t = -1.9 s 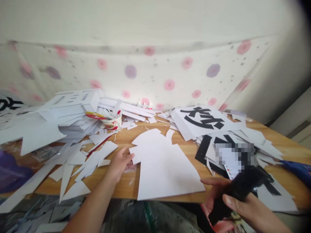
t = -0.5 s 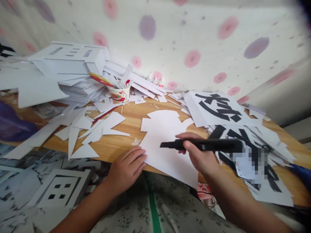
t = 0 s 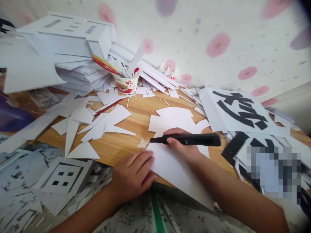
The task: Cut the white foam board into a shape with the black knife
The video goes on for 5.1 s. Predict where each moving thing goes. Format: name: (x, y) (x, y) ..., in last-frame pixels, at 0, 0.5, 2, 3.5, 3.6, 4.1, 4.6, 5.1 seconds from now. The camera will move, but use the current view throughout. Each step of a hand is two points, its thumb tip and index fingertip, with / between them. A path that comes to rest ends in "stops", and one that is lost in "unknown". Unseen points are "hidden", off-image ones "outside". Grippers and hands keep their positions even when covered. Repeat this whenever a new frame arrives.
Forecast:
white foam board cutout: (176, 152) (178, 150) (178, 150) (178, 150) (176, 146) (184, 158) (181, 168) (186, 148)
black utility knife: (187, 139) (185, 147) (202, 169) hidden outside (283, 224) (252, 213) (242, 210)
left hand: (155, 174)/(154, 159) (160, 186)/(154, 160) (146, 167)/(154, 159) (149, 166)/(157, 157) (147, 168)/(152, 156) (147, 156)/(143, 150) (148, 164)/(144, 144) (167, 191)/(159, 153)
right hand: (166, 139)/(164, 135) (162, 146)/(160, 141) (179, 160)/(172, 156) unknown

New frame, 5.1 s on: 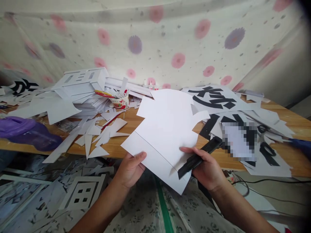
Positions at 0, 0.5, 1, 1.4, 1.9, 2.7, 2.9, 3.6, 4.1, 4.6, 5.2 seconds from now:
white foam board cutout: (164, 133) (165, 127) (169, 141) stops
black utility knife: (199, 157) (202, 153) (232, 135) (170, 131) (165, 135) (164, 136) (166, 140) (172, 142) (182, 146) (195, 152) (220, 165)
left hand: (147, 151)/(145, 138) (145, 151)/(146, 137) (147, 153)/(144, 142) (150, 158)/(149, 148) (150, 160)/(148, 150) (145, 156)/(148, 150) (145, 153)/(148, 148) (147, 154)/(149, 147) (145, 154)/(149, 147) (147, 154)/(149, 147) (149, 154)/(149, 146)
right hand: (193, 147)/(185, 149) (194, 144)/(189, 147) (216, 126)/(209, 132) (153, 133)/(152, 131) (150, 137)/(148, 134) (150, 137)/(147, 134) (151, 140)/(147, 136) (158, 142)/(153, 140) (166, 145)/(161, 143) (177, 150)/(171, 147) (197, 161)/(189, 155)

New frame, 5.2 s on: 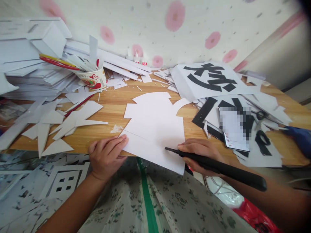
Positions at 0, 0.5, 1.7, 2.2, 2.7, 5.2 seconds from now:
black utility knife: (216, 167) hidden hidden hidden (193, 115) (178, 131)
right hand: (186, 159)/(178, 152) (200, 171)/(192, 163) (213, 154)/(203, 152) (243, 132)/(219, 127) (179, 107)/(173, 111) (170, 119)/(161, 112)

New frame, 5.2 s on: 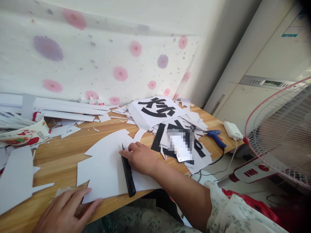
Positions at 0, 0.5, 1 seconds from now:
black utility knife: (128, 173) (123, 170) (123, 170)
right hand: (130, 157)/(121, 153) (151, 192)/(150, 168) (152, 174)/(148, 160)

